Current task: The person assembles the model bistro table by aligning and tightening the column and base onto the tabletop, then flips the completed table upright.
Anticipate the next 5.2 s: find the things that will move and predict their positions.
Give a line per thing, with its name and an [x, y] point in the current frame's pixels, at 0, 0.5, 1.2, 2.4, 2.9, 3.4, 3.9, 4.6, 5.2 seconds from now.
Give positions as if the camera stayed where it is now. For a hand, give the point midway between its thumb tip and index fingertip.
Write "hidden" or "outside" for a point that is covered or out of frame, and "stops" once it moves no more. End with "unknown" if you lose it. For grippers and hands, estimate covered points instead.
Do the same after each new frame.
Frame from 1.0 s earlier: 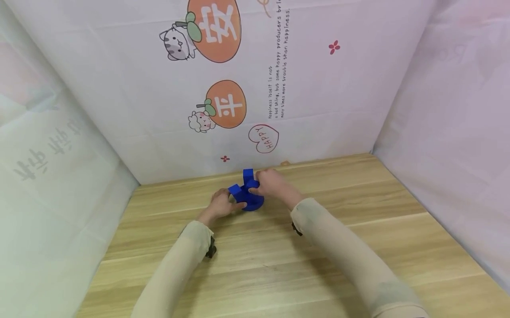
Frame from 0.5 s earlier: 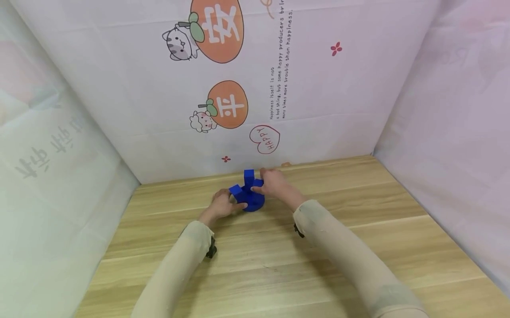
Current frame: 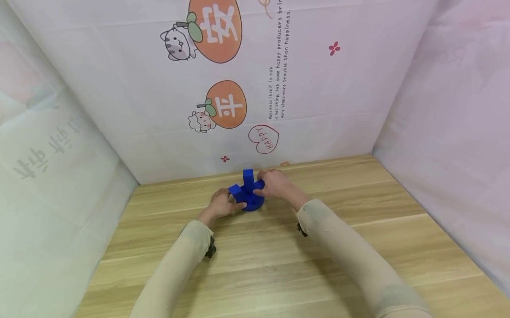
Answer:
blue model bistro table: [249, 196] [249, 196] [249, 196] [249, 195] [247, 190] [250, 185] stops
blue model table leg: [258, 185] [259, 189] [260, 189] [260, 190] [259, 183] [263, 176] [261, 169] stops
left hand: [245, 196] [245, 196] [245, 196] [243, 202] [244, 194] [245, 191] [243, 189] [242, 187] [242, 184]
right hand: [262, 186] [264, 189] [262, 191] [269, 202] [266, 196] [268, 194] [268, 184] stops

